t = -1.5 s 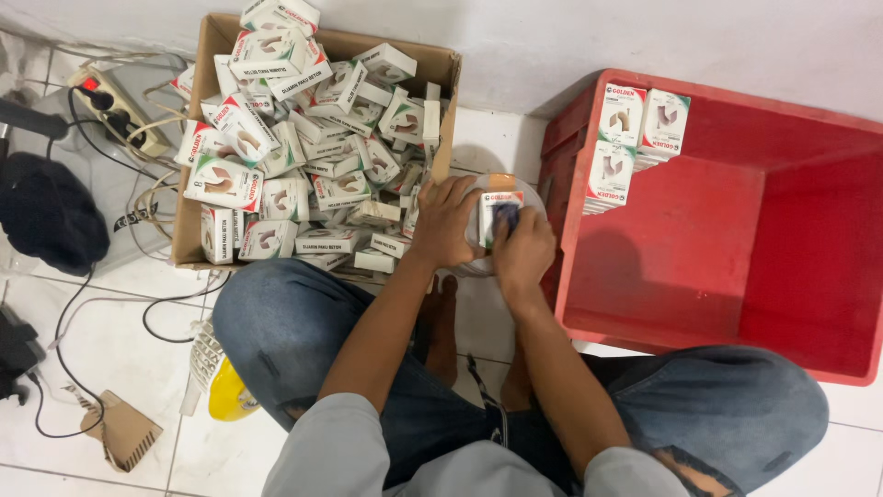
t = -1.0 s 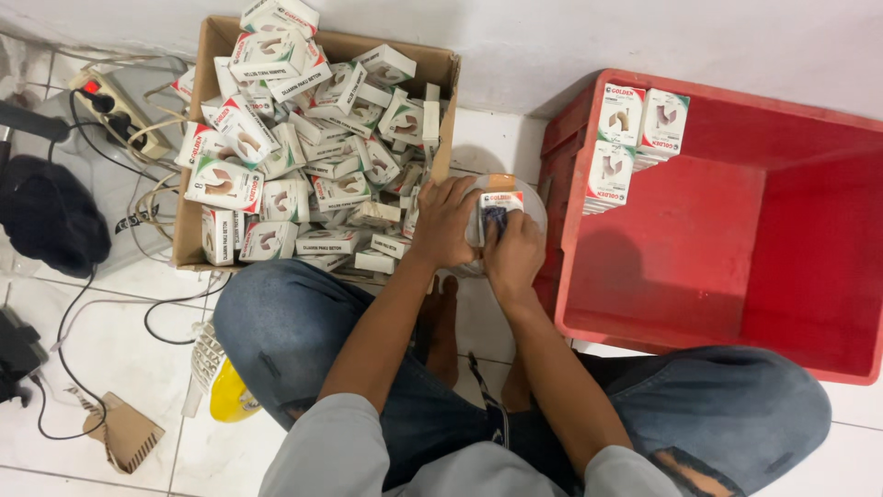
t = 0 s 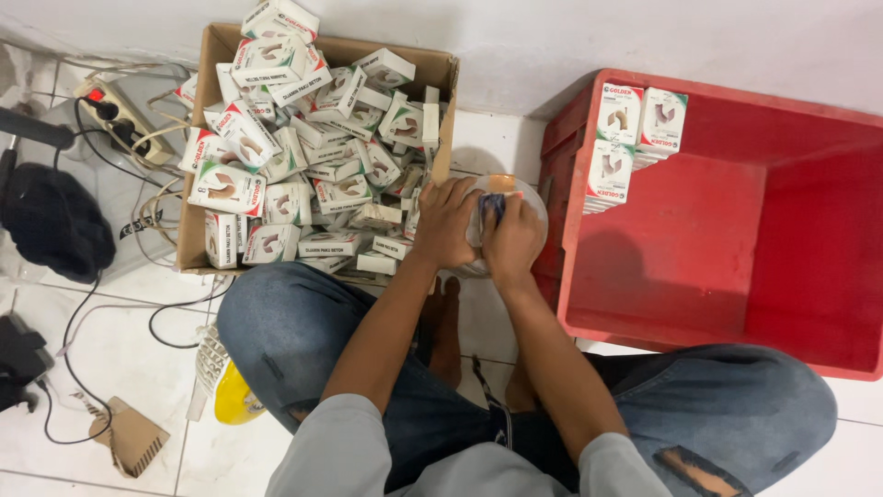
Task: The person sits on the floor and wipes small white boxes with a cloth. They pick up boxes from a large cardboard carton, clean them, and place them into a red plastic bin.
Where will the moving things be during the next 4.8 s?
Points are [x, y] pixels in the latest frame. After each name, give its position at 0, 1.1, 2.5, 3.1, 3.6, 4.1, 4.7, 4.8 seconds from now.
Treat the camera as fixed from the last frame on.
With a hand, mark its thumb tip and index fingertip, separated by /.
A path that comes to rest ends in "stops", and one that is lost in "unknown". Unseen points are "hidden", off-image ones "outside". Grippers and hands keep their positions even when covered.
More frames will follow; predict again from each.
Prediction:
blue patterned cloth: [493, 208] [524, 211] [503, 229] [501, 213] [495, 204] [493, 200] [496, 222] [498, 230]
left hand: [478, 242]/[481, 193] [517, 255]/[516, 178] [486, 257]/[499, 191] [483, 256]/[495, 194] [482, 250]/[489, 192] [487, 250]/[491, 180] [480, 247]/[492, 191] [481, 245]/[492, 192]
right hand: [489, 206]/[511, 202] [517, 204]/[523, 213] [501, 224]/[519, 225] [499, 215]/[518, 212] [493, 207]/[507, 200] [492, 207]/[507, 198] [493, 224]/[511, 218] [496, 231]/[514, 229]

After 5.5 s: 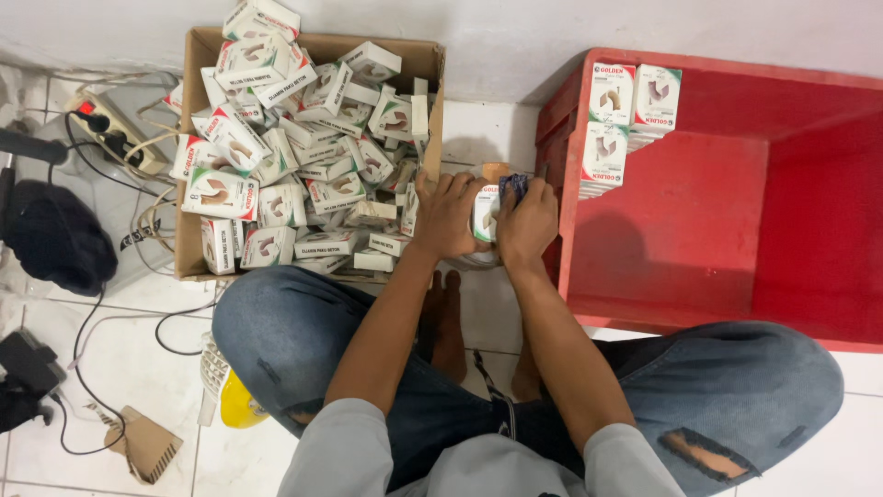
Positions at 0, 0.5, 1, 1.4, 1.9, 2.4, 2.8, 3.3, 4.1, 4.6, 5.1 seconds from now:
blue patterned cloth: [513, 188] [515, 187] [516, 193] [518, 202] [520, 212] stops
small white cable-clip box: [488, 213] [489, 212] [482, 215] [485, 211] [697, 201] [622, 200] [592, 185] [593, 196] stops
small white cable-clip box: [393, 115] [393, 115] [393, 115] [393, 115] [393, 115] [393, 115] [393, 115] [393, 115] [393, 115] [385, 114] [348, 81]
left hand: [489, 244]/[484, 184] [487, 242]/[486, 183] [463, 256]/[472, 181] [473, 244]/[478, 182] [685, 234]/[705, 167] [608, 247]/[586, 241] [607, 214]/[589, 211] [617, 210]/[606, 202] [401, 172]/[387, 152] [370, 142]/[365, 143] [333, 109]/[310, 90]
right hand: [508, 192]/[527, 191] [510, 190]/[530, 192] [513, 213]/[535, 178] [504, 244]/[503, 207] [725, 238]/[738, 187] [646, 221]/[645, 193] [623, 193]/[624, 170] [641, 194]/[649, 166] [508, 165]/[505, 144] [384, 109]/[387, 96] [342, 66]/[341, 73]

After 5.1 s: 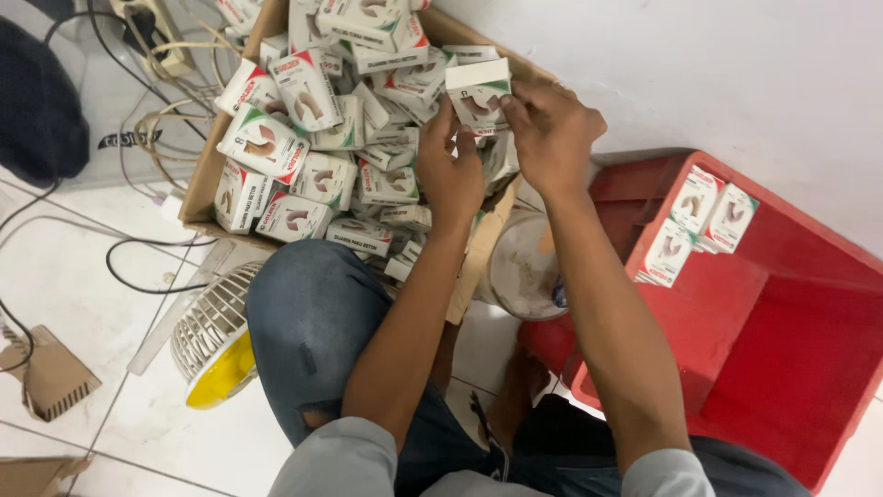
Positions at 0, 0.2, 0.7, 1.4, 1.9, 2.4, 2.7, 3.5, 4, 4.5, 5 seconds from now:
blue patterned cloth: [559, 294] [559, 294] [559, 294] [585, 264] [553, 282] [560, 275] [554, 290] [564, 279] [557, 288] [549, 276] [544, 267]
small white cable-clip box: [479, 97] [547, 145] [538, 266] [549, 278] [548, 276] [551, 281] stops
left hand: [462, 128]/[443, 94] [521, 168]/[514, 135] [532, 275]/[531, 257] [546, 318]/[578, 258] [549, 313]/[565, 253] [554, 319]/[563, 258] [547, 313]/[560, 256] [560, 323]/[561, 256] [551, 310]/[555, 256] [549, 285]/[564, 258] [542, 280]/[566, 260]
right hand: [509, 97]/[502, 103] [580, 153]/[589, 143] [571, 281]/[574, 276] [601, 286]/[624, 271] [566, 290]/[584, 298] [572, 283]/[590, 291] [567, 300]/[581, 308] [574, 289]/[592, 298] [565, 298]/[585, 307] [556, 289]/[578, 296] [553, 280]/[573, 280]

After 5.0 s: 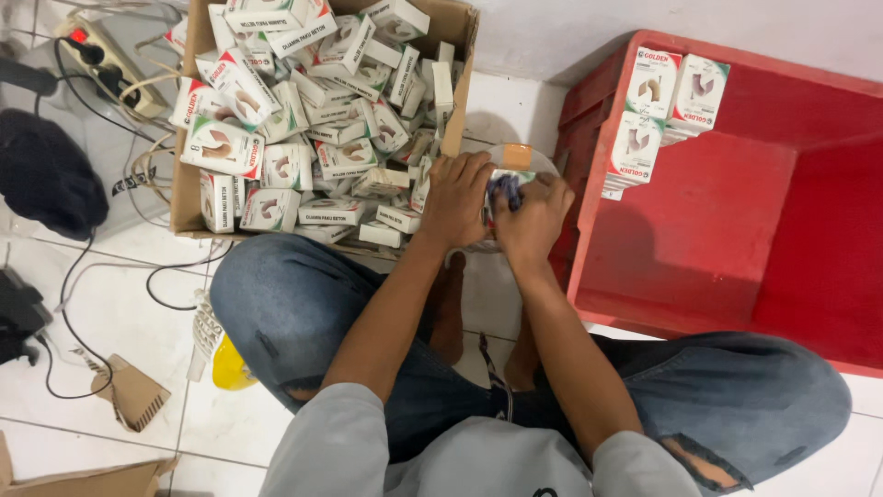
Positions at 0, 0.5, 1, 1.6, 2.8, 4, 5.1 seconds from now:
blue patterned cloth: [505, 192] [508, 189] [544, 199] [534, 213] [537, 206] [517, 193] [517, 184]
left hand: [480, 195]/[495, 168] [501, 220]/[493, 168] [484, 239]/[485, 179] [479, 212]/[502, 160] [513, 236]/[525, 170] [491, 231]/[496, 170] [490, 207]/[495, 172]
right hand: [503, 196]/[520, 191] [504, 194]/[523, 187] [540, 203]/[557, 203] [529, 216]/[545, 219] [533, 193]/[541, 206] [514, 199]/[535, 194] [513, 185]/[532, 187]

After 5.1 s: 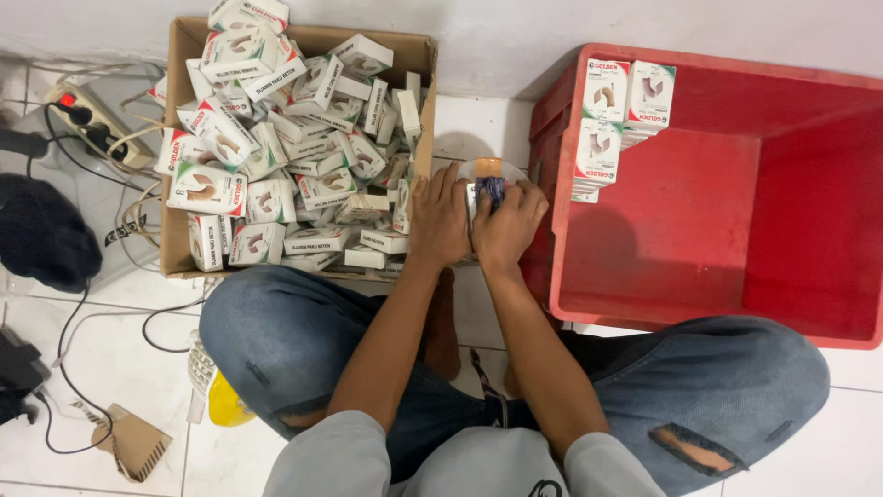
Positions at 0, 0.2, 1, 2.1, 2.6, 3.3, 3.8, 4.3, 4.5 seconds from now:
blue patterned cloth: [490, 193] [481, 213] [517, 184] [666, 201] [624, 185] [628, 171] [718, 168] [468, 125] [371, 85]
small white cable-clip box: [477, 207] [488, 203] [486, 208] [644, 190] [596, 170] [589, 171] [594, 190] stops
left hand: [466, 218]/[466, 184] [467, 217]/[465, 183] [487, 237]/[469, 179] [637, 212]/[637, 195] [580, 206]/[572, 202] [580, 217]/[570, 208] [591, 167]/[584, 132] [260, 177]/[257, 150] [298, 149]/[289, 138]
right hand: [486, 195]/[503, 195] [477, 216]/[496, 213] [510, 191]/[527, 191] [670, 199]/[674, 206] [627, 175]/[627, 186] [629, 158]/[624, 163] [743, 158]/[735, 160] [468, 109]/[468, 103] [359, 69]/[365, 64]

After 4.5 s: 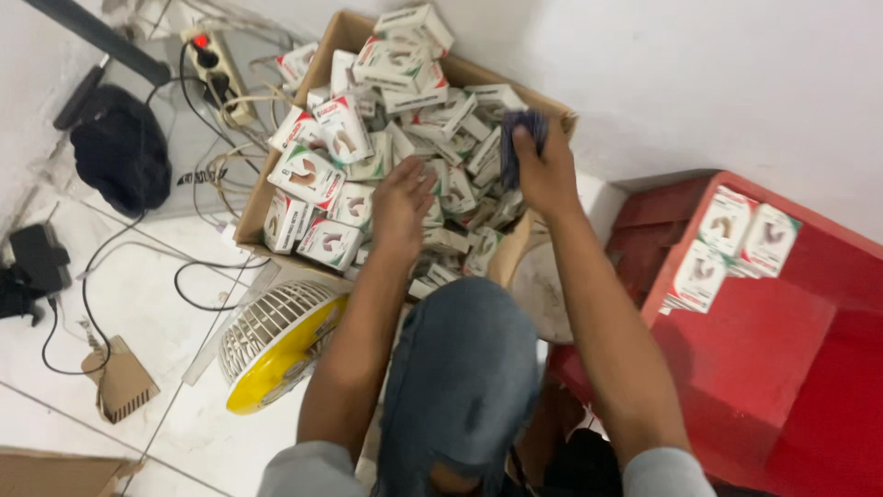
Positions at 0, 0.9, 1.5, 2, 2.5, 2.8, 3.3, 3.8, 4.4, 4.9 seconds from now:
blue patterned cloth: [521, 142] [536, 154] [613, 354] [569, 357] [596, 315] [603, 293] [603, 294] [600, 312] [588, 322] [593, 312]
small white cable-clip box: [450, 115] [491, 124] [614, 277] [589, 297] [589, 308] stops
left hand: [424, 177]/[413, 158] [462, 143]/[455, 126] [590, 260]/[615, 246] [569, 283]/[599, 263] [554, 330]/[599, 271] [566, 327]/[598, 275] [557, 320]/[588, 271] [572, 347]/[582, 272] [585, 343]/[581, 272] [581, 341]/[577, 272]
right hand: [521, 125]/[521, 118] [540, 140]/[544, 153] [628, 343]/[621, 344] [577, 346]/[573, 356] [595, 312]/[609, 319] [599, 294]/[620, 298] [594, 299]/[618, 303] [596, 313]/[616, 322] [581, 325]/[603, 334] [585, 318]/[608, 322]

